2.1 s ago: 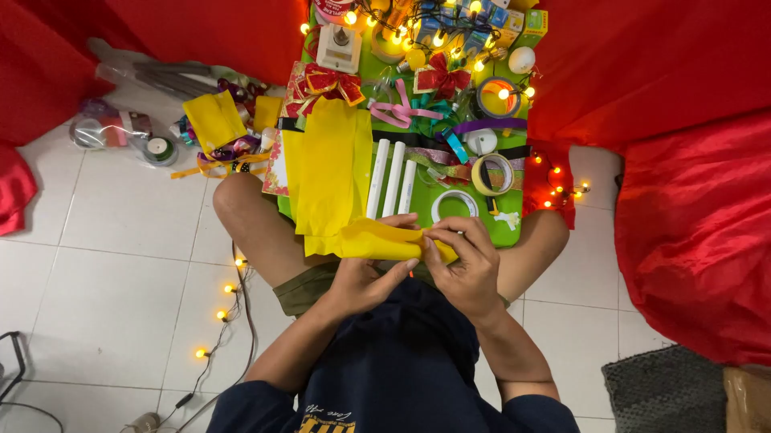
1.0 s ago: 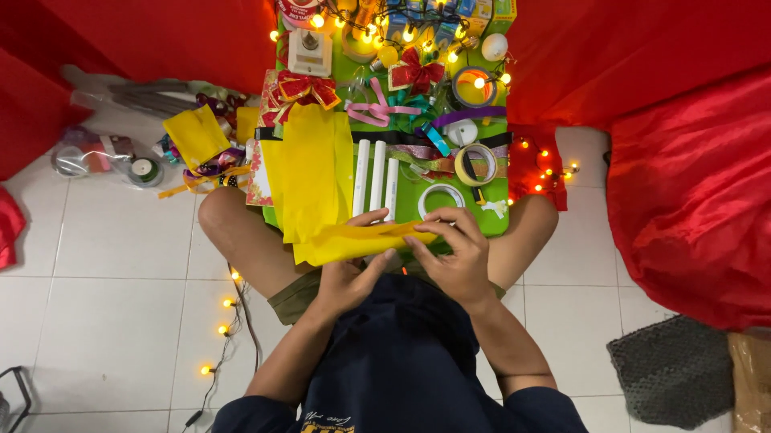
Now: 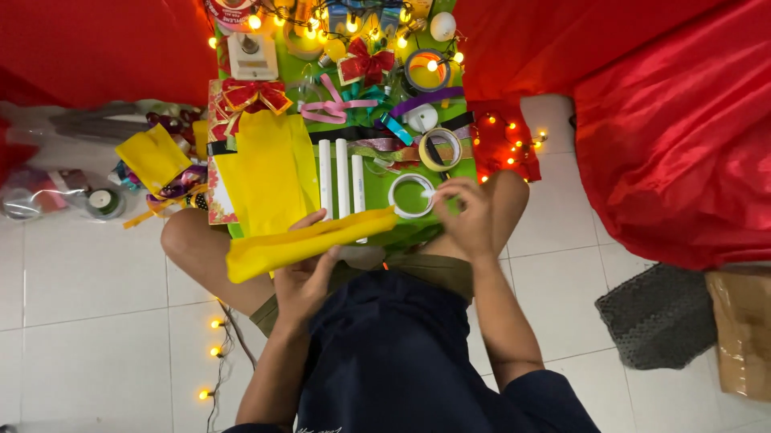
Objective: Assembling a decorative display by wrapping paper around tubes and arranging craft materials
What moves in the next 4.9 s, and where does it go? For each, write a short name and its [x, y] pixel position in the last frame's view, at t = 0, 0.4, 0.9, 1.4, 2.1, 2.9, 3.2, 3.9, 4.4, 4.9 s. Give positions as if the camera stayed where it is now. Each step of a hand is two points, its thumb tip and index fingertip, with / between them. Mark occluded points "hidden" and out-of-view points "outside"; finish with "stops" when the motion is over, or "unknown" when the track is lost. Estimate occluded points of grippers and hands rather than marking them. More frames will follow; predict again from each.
yellow paper-wrapped tube: [311, 243] [292, 235] [292, 234] [344, 229] [336, 214] [330, 216] [329, 215] [327, 222] [330, 228] [333, 210]
left hand: [339, 246]/[321, 220] [320, 241]/[299, 215] [318, 240]/[301, 216] [333, 235]/[336, 223] [339, 220]/[337, 199] [335, 223]/[334, 201] [337, 225]/[334, 201] [339, 241]/[336, 215] [330, 252]/[336, 203] [351, 221]/[335, 200]
right hand: [435, 198]/[437, 197] [478, 188]/[478, 191] [475, 196]/[475, 191] [413, 217]/[390, 205] [373, 263]/[362, 224] [365, 265]/[357, 232] [366, 265]/[358, 234] [368, 274]/[353, 241] [370, 277]/[357, 242] [368, 252]/[362, 223]

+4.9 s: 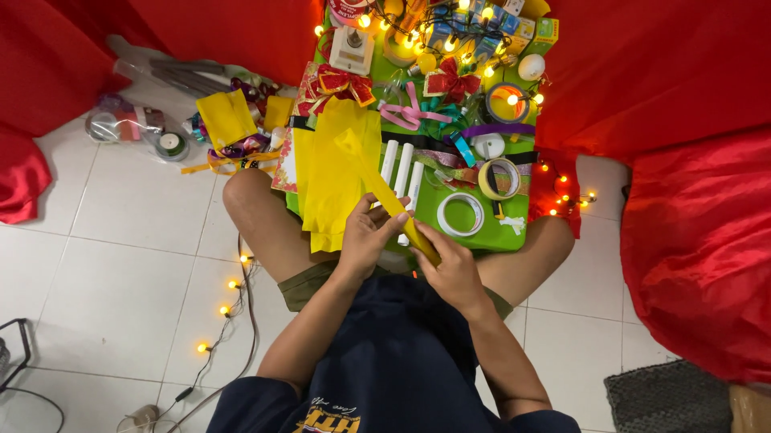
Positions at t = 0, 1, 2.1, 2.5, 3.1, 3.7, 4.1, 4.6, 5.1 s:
yellow paper-wrapped tube: [390, 202] [396, 184] [383, 131] [381, 122] [389, 133] [417, 182] [422, 194] [431, 194] [423, 204]
left hand: [406, 217]/[393, 194] [388, 174]/[376, 155] [373, 122]/[359, 117] [371, 111]/[359, 113] [389, 128]/[375, 122] [413, 173]/[389, 145] [407, 168]/[393, 164] [413, 194]/[403, 193] [409, 190]/[400, 181]
right hand: [413, 251]/[416, 221] [424, 235]/[425, 208] [425, 152]/[411, 132] [436, 150]/[439, 125] [426, 178]/[440, 144] [431, 221]/[427, 199] [434, 229]/[437, 208] [435, 231]/[443, 209] [428, 238]/[437, 216]

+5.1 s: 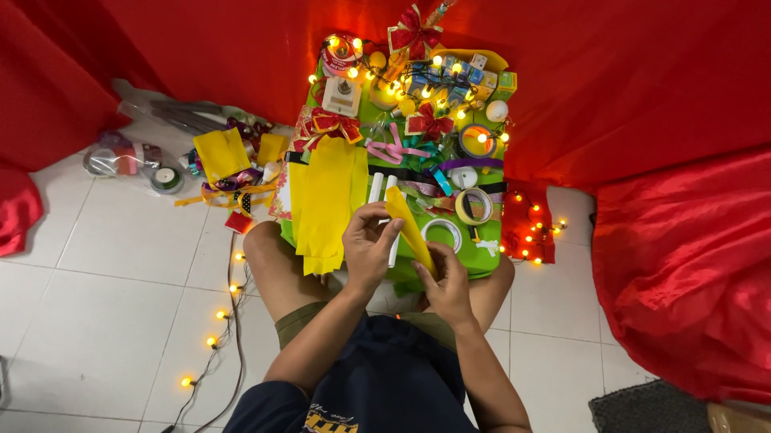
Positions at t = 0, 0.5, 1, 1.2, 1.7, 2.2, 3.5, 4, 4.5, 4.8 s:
yellow paper-wrapped tube: [411, 232] [414, 234] [420, 239] [429, 239] [464, 270] [429, 241] [409, 261] [407, 266] [405, 266] [408, 277]
left hand: [399, 220]/[390, 212] [402, 222]/[392, 216] [421, 227]/[409, 218] [435, 234]/[422, 223] [463, 295]/[468, 287] [432, 263]/[443, 234] [408, 274]/[417, 251] [411, 276]/[422, 255] [405, 277]/[418, 259] [414, 282]/[426, 277]
right hand: [416, 264]/[424, 243] [420, 265]/[426, 245] [423, 266]/[429, 247] [429, 266]/[433, 248] [443, 274]/[444, 250] [412, 281]/[414, 264] [422, 258]/[436, 252] [427, 261]/[436, 250] [430, 265]/[434, 254] [437, 276]/[448, 274]

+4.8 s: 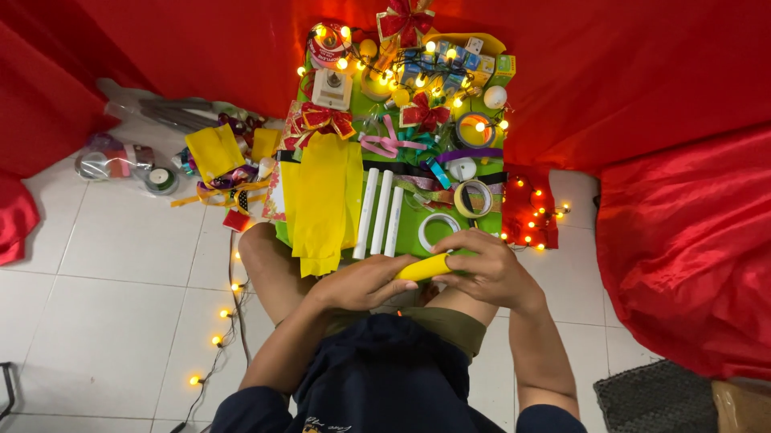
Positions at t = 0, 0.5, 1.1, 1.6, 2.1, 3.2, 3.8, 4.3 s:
yellow paper-wrapped tube: [405, 274] [398, 277] [393, 275] [388, 278] [366, 195] [427, 232] [413, 225] [423, 222]
left hand: [411, 279]/[424, 272] [412, 280]/[414, 286] [406, 276]/[409, 287] [405, 275]/[405, 290] [340, 177]/[336, 165] [404, 252]/[412, 219] [404, 253]/[408, 213] [408, 244]/[420, 219]
right hand: [435, 272]/[446, 270] [440, 273]/[448, 264] [436, 267]/[441, 256] [430, 266]/[436, 257] [451, 225]/[456, 216] [427, 226]/[426, 223] [423, 232]/[421, 220] [429, 228]/[432, 209]

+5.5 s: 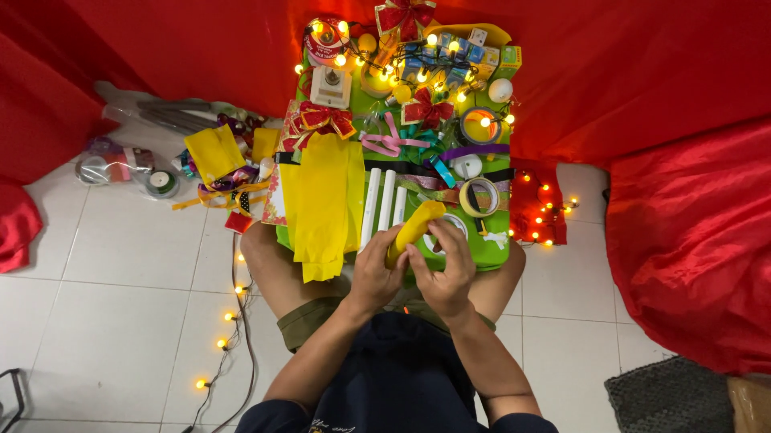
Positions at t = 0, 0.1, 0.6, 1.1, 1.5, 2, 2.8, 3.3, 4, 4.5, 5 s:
yellow paper-wrapped tube: [411, 233] [412, 235] [412, 235] [416, 241] [417, 240] [415, 243] [412, 254] [407, 260] [405, 268] [405, 271] [401, 274]
left hand: [412, 247]/[406, 223] [411, 248]/[406, 224] [411, 252]/[407, 227] [412, 264]/[420, 244] [412, 259]/[415, 235] [415, 258]/[417, 232] [414, 264]/[417, 238] [415, 267]/[420, 240] [417, 276]/[425, 252] [418, 278]/[428, 253] [416, 285]/[427, 257]
right hand: [409, 244]/[429, 221] [412, 243]/[433, 221] [425, 241]/[431, 229] [422, 245]/[430, 234] [422, 247]/[427, 239] [417, 246]/[430, 229] [442, 236]/[443, 226] [430, 258]/[432, 246] [426, 271]/[444, 269] [430, 273]/[443, 271] [431, 278]/[446, 281]

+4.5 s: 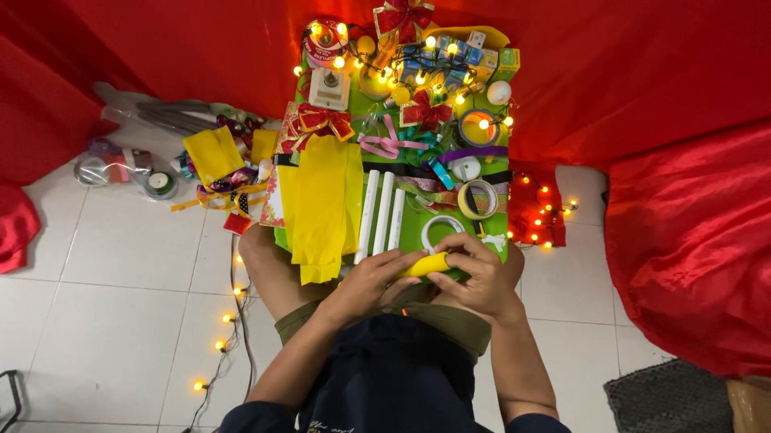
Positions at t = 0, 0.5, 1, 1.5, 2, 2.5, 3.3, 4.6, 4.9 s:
yellow paper-wrapped tube: [404, 271] [400, 274] [402, 273] [400, 271] [395, 261] [379, 228] [414, 247] [340, 199] [327, 182]
left hand: [417, 278]/[427, 253] [415, 285]/[426, 257] [416, 285]/[430, 257] [414, 283]/[429, 257] [412, 270]/[419, 249] [400, 231]/[418, 223] [383, 243]/[339, 199] [342, 204]/[348, 196] [330, 187]/[334, 179]
right hand: [429, 273]/[442, 271] [430, 278]/[445, 281] [445, 263]/[443, 270] [435, 272]/[441, 269] [428, 265]/[438, 265] [458, 248]/[463, 230] [452, 272]/[455, 247] [467, 192]/[468, 181] [471, 175]/[474, 168]

